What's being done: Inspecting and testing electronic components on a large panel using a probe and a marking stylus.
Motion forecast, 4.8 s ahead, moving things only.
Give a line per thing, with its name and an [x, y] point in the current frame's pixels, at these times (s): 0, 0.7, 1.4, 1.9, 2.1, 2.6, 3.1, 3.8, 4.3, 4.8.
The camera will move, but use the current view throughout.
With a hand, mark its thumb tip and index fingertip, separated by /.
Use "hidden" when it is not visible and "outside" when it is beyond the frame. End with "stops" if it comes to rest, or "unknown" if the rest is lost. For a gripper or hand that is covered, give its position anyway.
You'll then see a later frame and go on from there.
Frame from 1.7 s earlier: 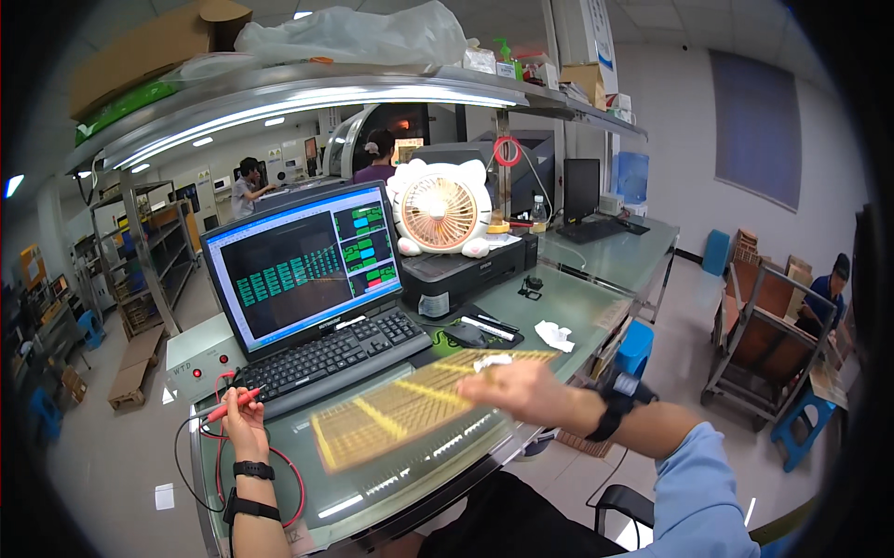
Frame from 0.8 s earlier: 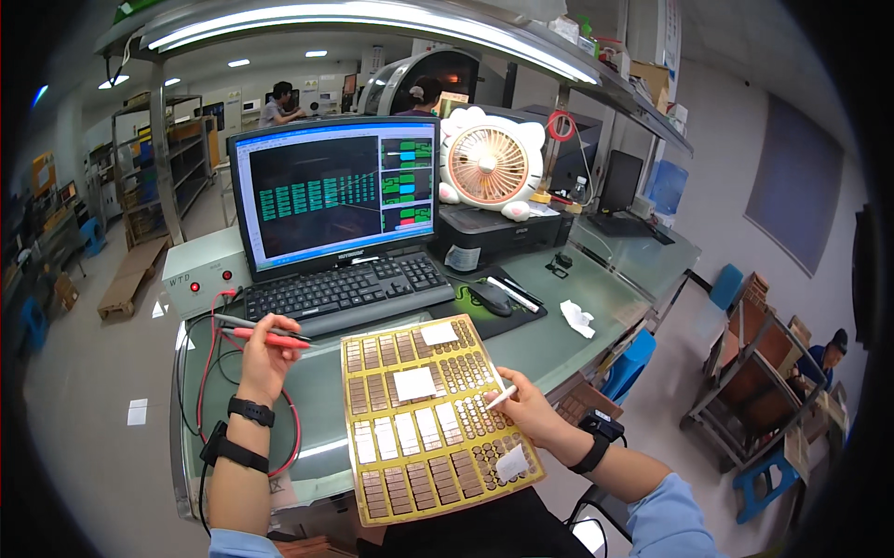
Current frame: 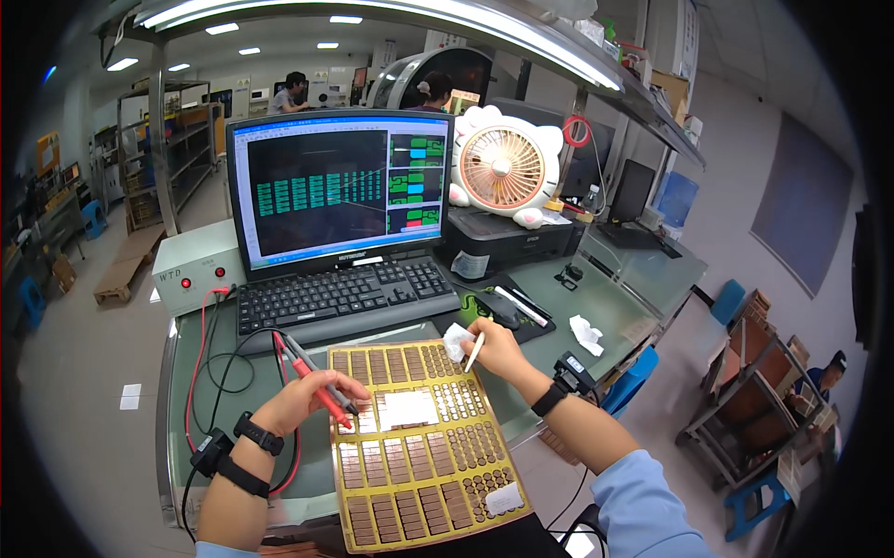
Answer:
yellow circuit panel with copper pads: [422, 442] [425, 441] [427, 441] [421, 443] [420, 441] [423, 438] [405, 432] stops
red test probe: [321, 392] [323, 402] [326, 400] [330, 409] [327, 408] [318, 380] [289, 357] [362, 372] [360, 380] [361, 379]
grey test probe: [319, 372] [326, 387] [328, 381] [331, 387] [328, 386] [314, 360] [280, 340] [347, 351] [345, 361] [344, 360]
white marking stylus: [475, 349] [537, 335] [592, 320] [435, 387] [473, 409] [534, 509] [528, 488] [486, 368] [461, 332] [456, 336]
white paper slip: [458, 342] [476, 328] [585, 333] stops
white paper slip: [408, 409] [408, 409] [408, 409] [428, 406] [436, 405] [416, 392] stops
left hand: [333, 372]/[361, 395] [341, 386]/[365, 408] [342, 376]/[368, 402] [345, 389]/[367, 412] [345, 389]/[368, 412] [326, 360]/[349, 383] [287, 325]/[314, 345] [383, 369]/[384, 369] [381, 376]/[381, 377] [379, 375]/[380, 378]
right hand: [458, 345]/[468, 334] [465, 328]/[472, 318] [571, 316]/[590, 303] [404, 388]/[400, 382] [448, 415]/[452, 405] [506, 502]/[523, 489] [497, 480]/[516, 472] [465, 351]/[479, 348] [442, 317]/[453, 316] [447, 321]/[442, 319]

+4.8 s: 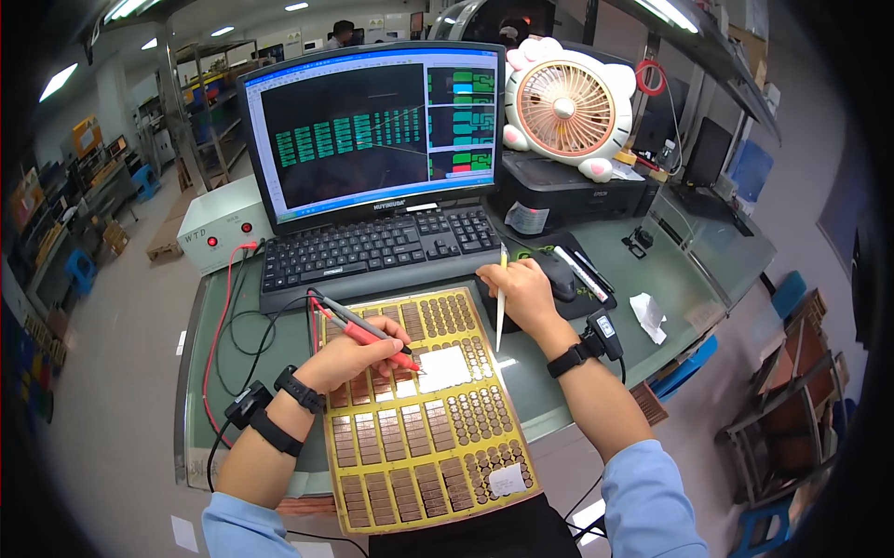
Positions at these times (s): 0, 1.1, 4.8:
white marking stylus: [500, 300] [498, 243] [472, 284]
right hand: [491, 282]/[486, 279] [488, 229]/[486, 227] [470, 258]/[478, 262]

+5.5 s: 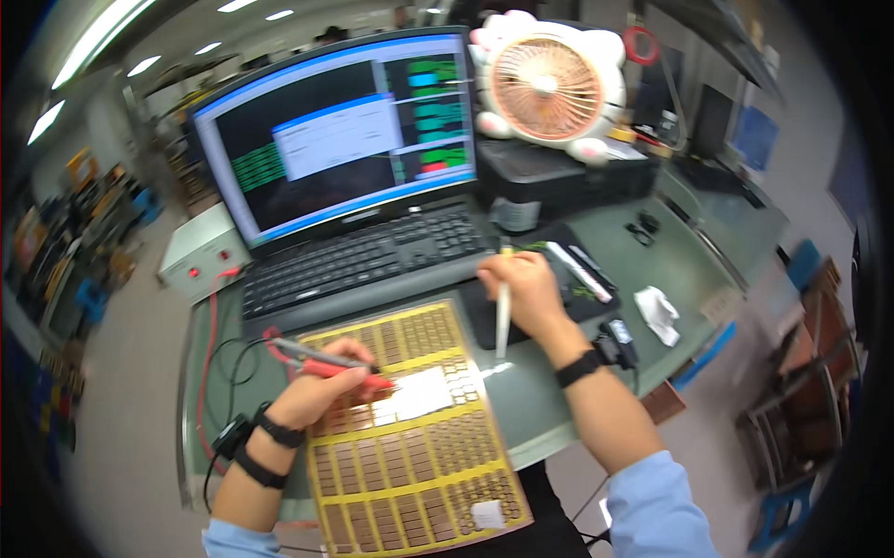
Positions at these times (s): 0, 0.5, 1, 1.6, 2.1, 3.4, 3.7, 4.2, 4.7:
white marking stylus: [503, 304] [506, 299] [500, 304] [476, 289] [505, 305] [501, 277] [486, 235] [458, 239] [405, 250]
left hand: [367, 370]/[366, 362] [368, 375]/[362, 366] [364, 377]/[355, 367] [350, 371]/[354, 363] [372, 376]/[365, 369] [378, 375]/[365, 368] stops
right hand: [486, 278]/[489, 275] [483, 277]/[485, 274] [478, 280]/[481, 277] [466, 277]/[471, 278] [482, 283]/[488, 280] [474, 261]/[479, 256] [460, 219]/[460, 219] [439, 222]/[439, 223] [394, 235]/[392, 234]

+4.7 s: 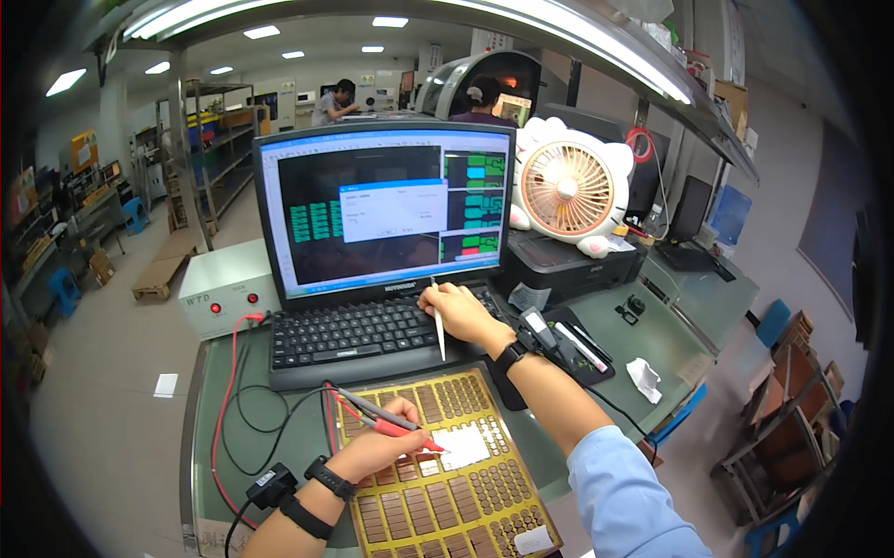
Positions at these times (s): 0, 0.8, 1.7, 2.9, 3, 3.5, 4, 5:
white marking stylus: [439, 322] [489, 309] [435, 318] [487, 304] [492, 305] [508, 341] [512, 355] [500, 338]
right hand: [430, 307]/[427, 306] [479, 291]/[480, 293] [425, 306]/[424, 304] [482, 290]/[483, 287] [489, 294]/[488, 287] [500, 328]/[500, 318] [498, 332]/[501, 329] [481, 320]/[482, 320]

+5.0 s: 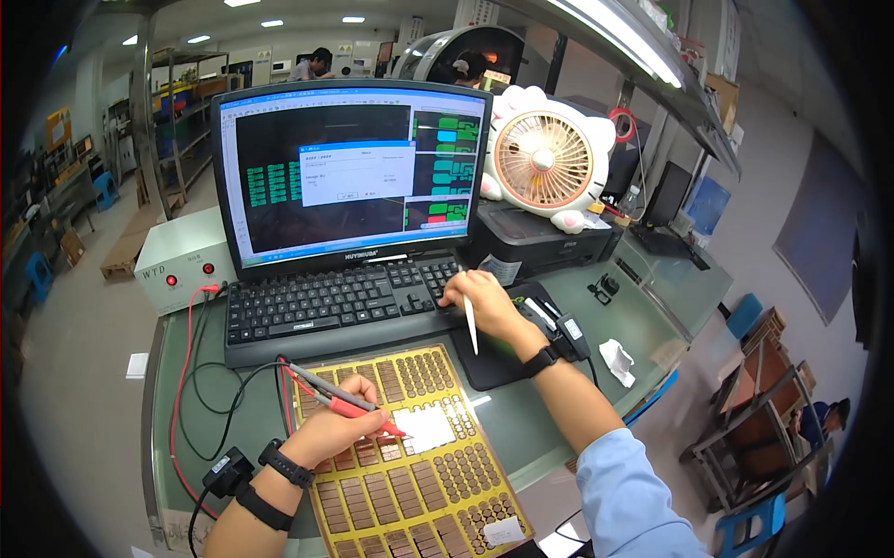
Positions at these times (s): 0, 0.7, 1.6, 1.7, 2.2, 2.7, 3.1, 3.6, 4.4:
yellow circuit panel with copper pads: [402, 463] [402, 463] [402, 463] [402, 463] [402, 463] [402, 474] [403, 478] [400, 491] [392, 495]
red test probe: hidden [367, 416] [327, 390] [310, 387] [311, 381] [306, 374] [299, 372] [321, 392] [326, 410]
grey test probe: hidden [337, 389] [287, 364] [280, 357] [283, 353] [276, 345] [267, 344] [296, 356] [300, 373]
white marking stylus: [469, 314] [456, 299] [516, 410] [562, 538] outside [523, 555] outside outside [442, 460]
white paper slip: [425, 428] [425, 428] [425, 428] [425, 428] [425, 428] [425, 428] [425, 428] [425, 428] [418, 458]
right hand: [449, 294]/[451, 295] [448, 279]/[450, 279] [463, 386]/[455, 382] [471, 533]/[449, 525] outside outside outside/[450, 547] outside/[458, 555] [411, 459]/[434, 439]

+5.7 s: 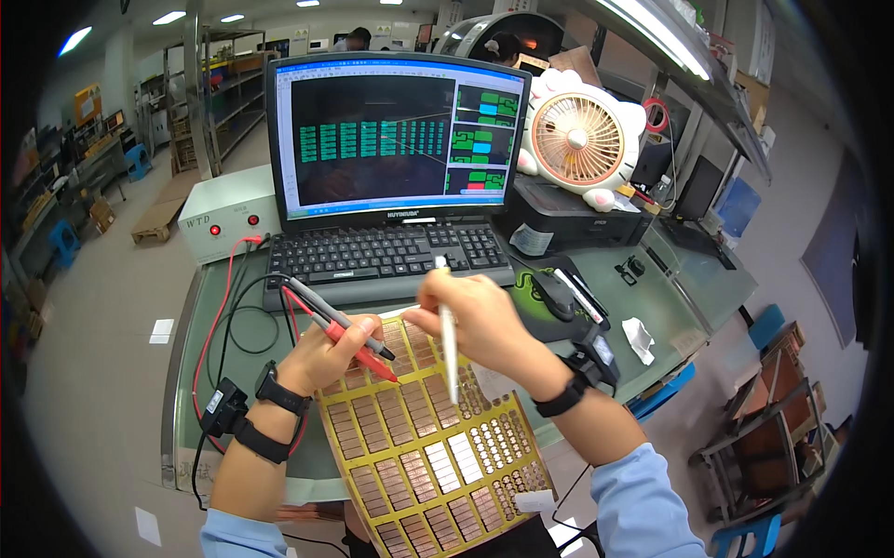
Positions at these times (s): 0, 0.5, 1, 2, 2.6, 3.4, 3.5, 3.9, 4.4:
red test probe: [360, 352] [361, 353] [365, 347] [379, 379] [378, 378] [383, 385] stops
grey test probe: [339, 318] [405, 297] [504, 367] [492, 383] [491, 384] stops
white marking stylus: [448, 335] [430, 297] [550, 384] [529, 408] [527, 408] [532, 413] stops
left hand: [365, 321]/[368, 345] [374, 318]/[373, 356] [368, 311]/[385, 362] [406, 392]/[393, 384] [402, 390]/[394, 384] [410, 399]/[397, 392] stops
right hand: [403, 320]/[430, 309] [393, 285]/[403, 287] [509, 357]/[513, 355] [494, 380]/[498, 373] [492, 382]/[495, 376] [495, 387]/[501, 382] stops

